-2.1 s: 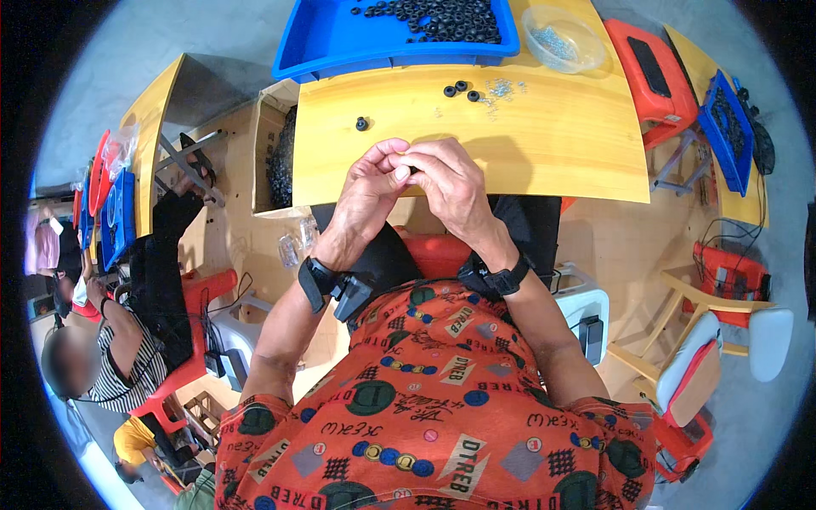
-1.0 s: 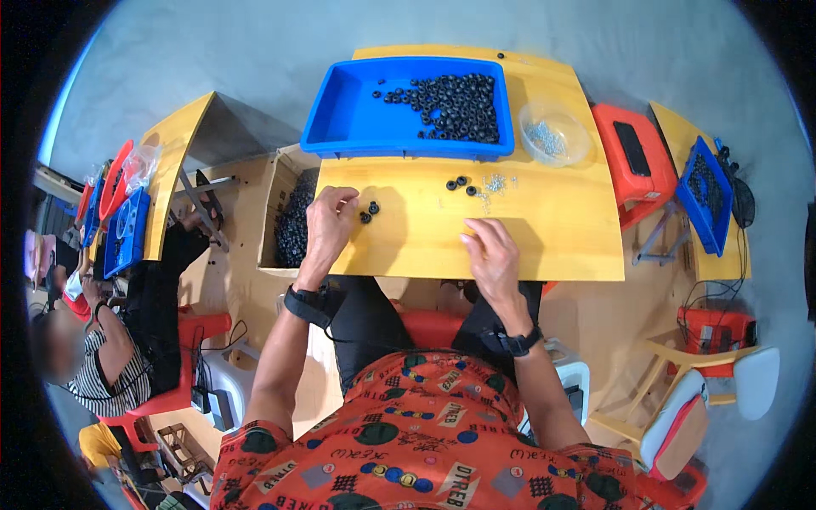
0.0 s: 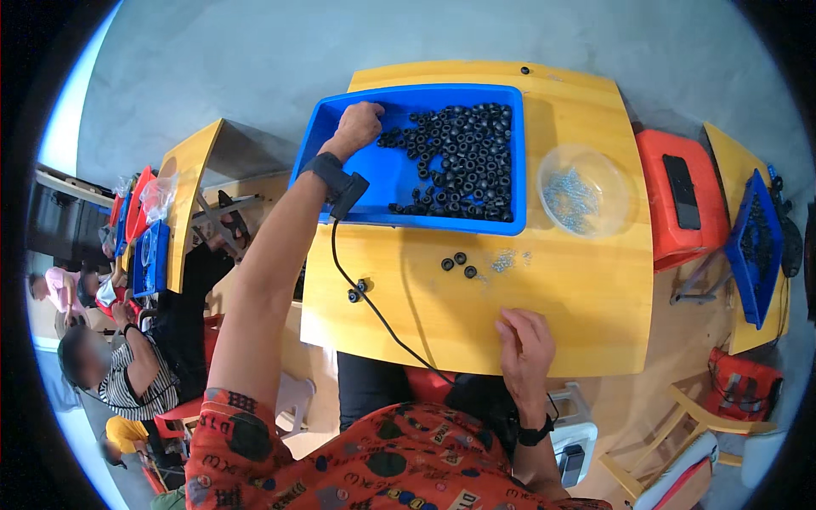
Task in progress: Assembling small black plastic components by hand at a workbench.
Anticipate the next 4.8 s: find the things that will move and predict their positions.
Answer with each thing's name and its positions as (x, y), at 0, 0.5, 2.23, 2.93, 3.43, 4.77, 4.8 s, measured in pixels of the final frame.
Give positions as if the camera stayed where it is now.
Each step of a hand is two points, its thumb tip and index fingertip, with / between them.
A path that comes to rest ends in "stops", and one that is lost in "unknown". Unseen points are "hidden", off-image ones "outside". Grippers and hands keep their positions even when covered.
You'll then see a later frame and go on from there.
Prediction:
handful of small black plastic inserts: hidden hidden hidden (424, 109) (434, 272) (442, 271) (442, 271)
left hand: (371, 123)/(378, 114) (415, 117)/(424, 109) (426, 134)/(424, 121) (416, 118)/(417, 111) (428, 278)/(432, 267) (402, 137)/(410, 130) (404, 136)/(411, 129)

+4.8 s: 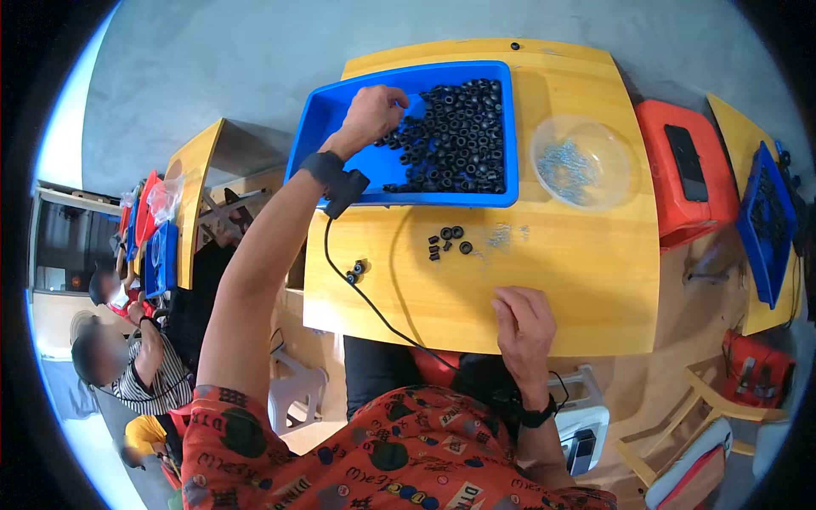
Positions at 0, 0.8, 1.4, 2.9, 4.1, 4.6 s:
left hand: (399, 118)/(406, 111) (429, 141)/(442, 125) (435, 145)/(447, 137) (400, 165)/(410, 147) (411, 180)/(410, 173) (403, 174)/(409, 170)

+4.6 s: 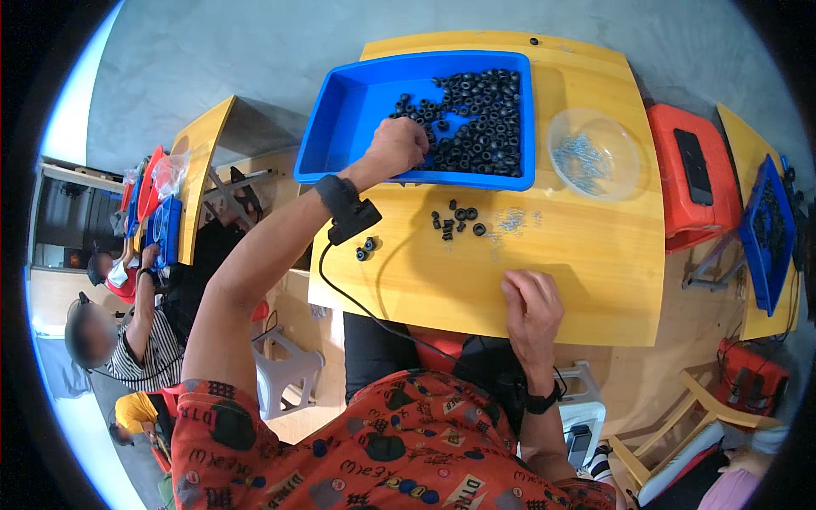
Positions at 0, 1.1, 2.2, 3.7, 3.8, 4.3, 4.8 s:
handful of black plastic rings: hidden hidden (416, 119) (417, 218) stops
black plastic ring: hidden hidden hidden (450, 236) (453, 237) (438, 247) (433, 241)
left hand: (414, 157)/(420, 153) (414, 150)/(415, 126) (421, 136)/(424, 123) (445, 246)/(446, 235) (449, 246)/(449, 234) (437, 258)/(438, 243) (431, 254)/(431, 237)
right hand: (507, 287)/(510, 277) (504, 284)/(507, 276) (505, 279)/(506, 272) (513, 269)/(514, 262) (513, 269)/(514, 262) (478, 243)/(479, 237) (456, 263)/(456, 255)

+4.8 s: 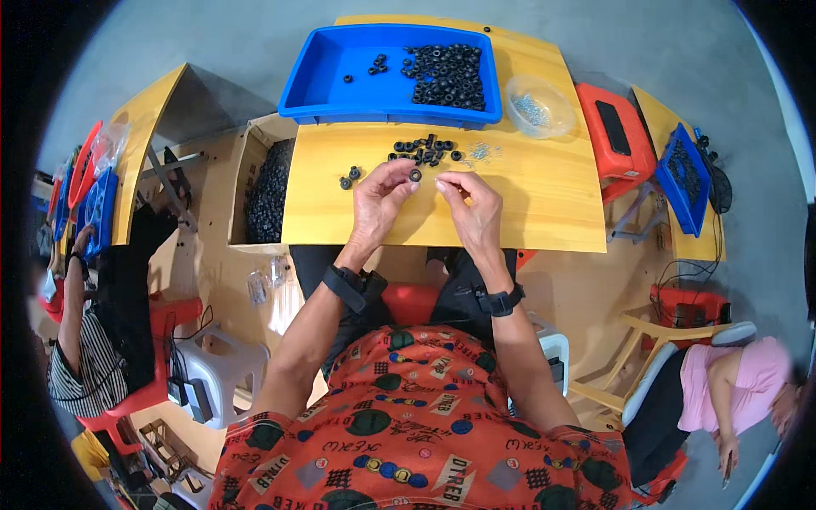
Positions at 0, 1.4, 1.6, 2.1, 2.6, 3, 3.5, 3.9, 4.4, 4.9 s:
black plastic ring: (414, 175) (420, 203) (419, 209) (413, 198) (408, 188) (410, 190) (420, 202) (422, 202) (419, 203) (417, 209)
small black plastic insert: hidden hidden hidden hidden (437, 162) (431, 188) (433, 202) (430, 202) (428, 205) (424, 212)
left hand: (412, 188)/(413, 170) (415, 213)/(422, 191) (414, 219)/(423, 198) (422, 223)/(420, 205) (404, 198)/(403, 186) (407, 200)/(406, 184) (420, 213)/(417, 196) (420, 214)/(421, 197) (415, 215)/(418, 198) (413, 219)/(416, 204)
right hand: (443, 187)/(442, 181) (427, 205)/(429, 198) (424, 210)/(427, 205) (425, 211)/(430, 209) (443, 168)/(440, 162) (435, 194)/(436, 185) (436, 205)/(433, 200) (432, 206)/(430, 202) (431, 209)/(426, 202) (427, 215)/(423, 209)

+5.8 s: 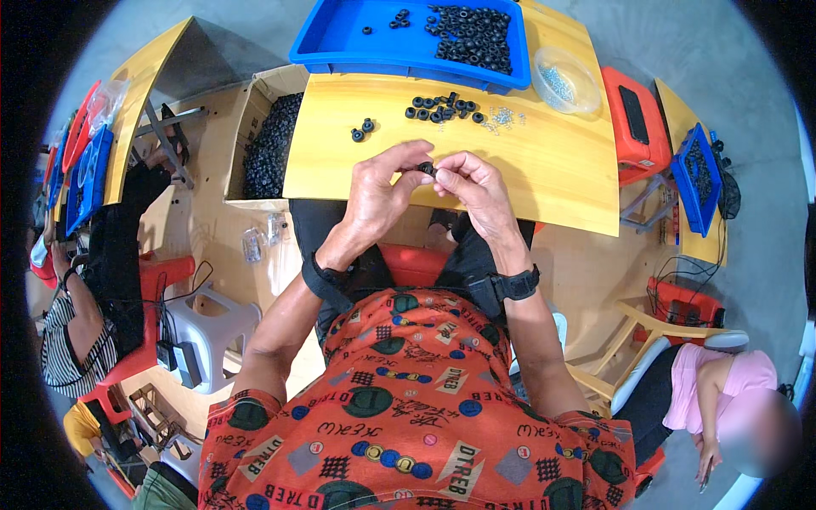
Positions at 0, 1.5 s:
left hand: (420, 176)/(427, 163) (421, 199)/(430, 179)
right hand: (437, 174)/(434, 172) (432, 187)/(426, 152)

